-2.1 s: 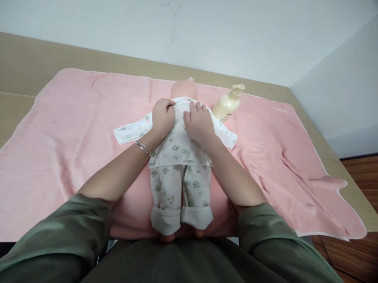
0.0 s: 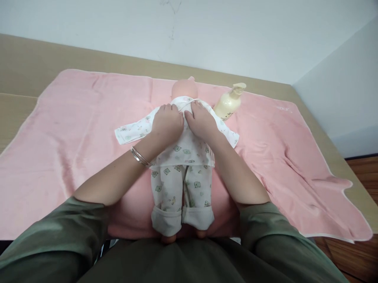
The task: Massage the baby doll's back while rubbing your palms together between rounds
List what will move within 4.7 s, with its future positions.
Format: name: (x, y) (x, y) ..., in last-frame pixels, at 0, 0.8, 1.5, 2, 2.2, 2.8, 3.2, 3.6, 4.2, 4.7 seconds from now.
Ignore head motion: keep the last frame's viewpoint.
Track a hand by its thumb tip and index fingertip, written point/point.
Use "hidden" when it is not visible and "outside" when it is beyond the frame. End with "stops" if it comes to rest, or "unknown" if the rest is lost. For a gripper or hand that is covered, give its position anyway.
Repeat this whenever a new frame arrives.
right hand: (186, 110)/(189, 106) (192, 106)/(191, 110) (190, 108)/(190, 107) (194, 106)/(191, 115) (187, 114)/(184, 115) (186, 117)/(186, 109) (187, 113)/(186, 107) (185, 112)/(189, 100) (183, 114)/(189, 102) (188, 110)/(192, 102)

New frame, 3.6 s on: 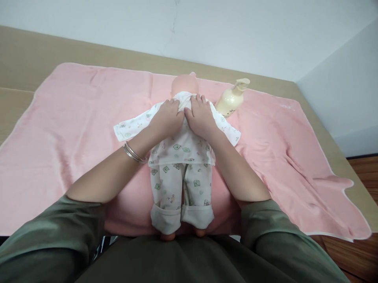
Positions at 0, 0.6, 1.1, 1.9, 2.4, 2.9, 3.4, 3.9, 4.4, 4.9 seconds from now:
left hand: (178, 112)/(182, 111) (176, 105)/(178, 109) (179, 114)/(184, 113) (175, 106)/(179, 106) (181, 114)/(184, 109) (176, 106)/(181, 106) (157, 89)/(159, 81) (154, 80)/(157, 72) (160, 78)/(151, 60) (175, 82)/(176, 72)
right hand: (186, 109)/(190, 97) (184, 111)/(190, 99) (188, 107)/(193, 98) (185, 115)/(187, 101) (190, 106)/(194, 97) (184, 111)/(184, 97) (181, 110)/(181, 92) (180, 112)/(179, 97) (180, 113)/(180, 97) (195, 99)/(189, 84)

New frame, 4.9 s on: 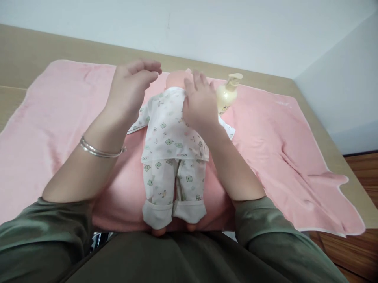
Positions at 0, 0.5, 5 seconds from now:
left hand: (163, 75)/(165, 66) (209, 48)/(217, 63) unknown
right hand: (187, 95)/(182, 79) (228, 70)/(244, 40) (116, 171)/(108, 81)

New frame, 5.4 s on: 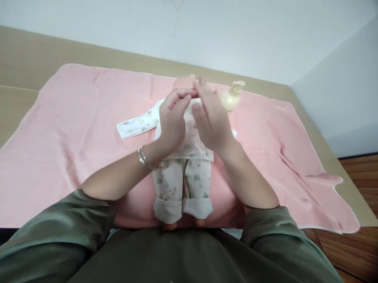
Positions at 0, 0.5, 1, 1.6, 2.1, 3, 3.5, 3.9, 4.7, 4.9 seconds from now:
left hand: (186, 96)/(193, 92) (173, 108)/(178, 102) (175, 109)/(178, 102) (175, 110)/(178, 97) (172, 109)/(174, 94) (171, 106)/(174, 95) (178, 108)/(179, 105) (181, 106)/(178, 104) (187, 114)/(185, 103) (185, 113)/(185, 111)
right hand: (191, 103)/(188, 81) (182, 116)/(181, 101) (182, 115)/(184, 99) (184, 121)/(179, 105) (186, 113)/(195, 101) (180, 113)/(181, 98) (186, 108)/(196, 100) (188, 110)/(191, 106) (189, 107)/(192, 101) (190, 108)/(192, 111)

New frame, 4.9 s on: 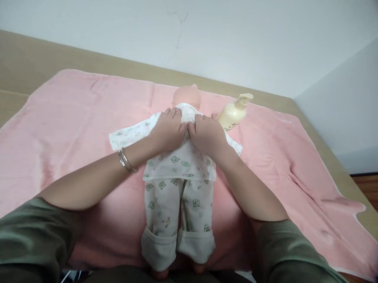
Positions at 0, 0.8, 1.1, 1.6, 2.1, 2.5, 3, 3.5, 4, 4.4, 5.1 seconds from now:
left hand: (184, 125)/(184, 123) (182, 117)/(184, 113) (184, 118)/(184, 116) (183, 119)/(180, 119) (183, 118)/(182, 124) (182, 121)/(179, 111) (181, 116)/(181, 120) (180, 116)/(182, 118) (181, 116)/(179, 108) (181, 121)/(181, 116) (182, 130)/(185, 118)
right hand: (190, 121)/(192, 123) (191, 117)/(195, 110) (190, 120)/(193, 111) (191, 123)/(195, 123) (190, 116)/(194, 117) (193, 118)/(188, 118) (187, 123)/(186, 123) (188, 122)/(188, 121) (189, 117)/(193, 110) (189, 118)/(192, 111) (193, 118)/(189, 121)

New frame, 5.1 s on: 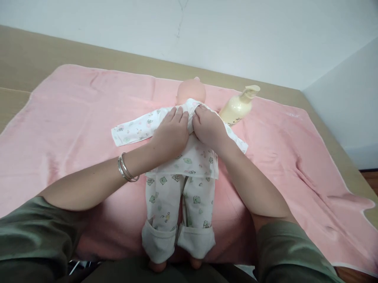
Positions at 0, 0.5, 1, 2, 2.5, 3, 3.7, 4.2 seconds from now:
left hand: (184, 125)/(187, 113) (181, 114)/(182, 115) (183, 118)/(186, 123) (185, 112)/(184, 108) (180, 112)/(186, 106) unknown
right hand: (196, 113)/(192, 116) (189, 120)/(190, 123) (191, 118)/(192, 115) (188, 120)/(193, 107) (191, 110)/(195, 90) (193, 113)/(186, 99) (191, 110)/(189, 93) (191, 113)/(186, 97)

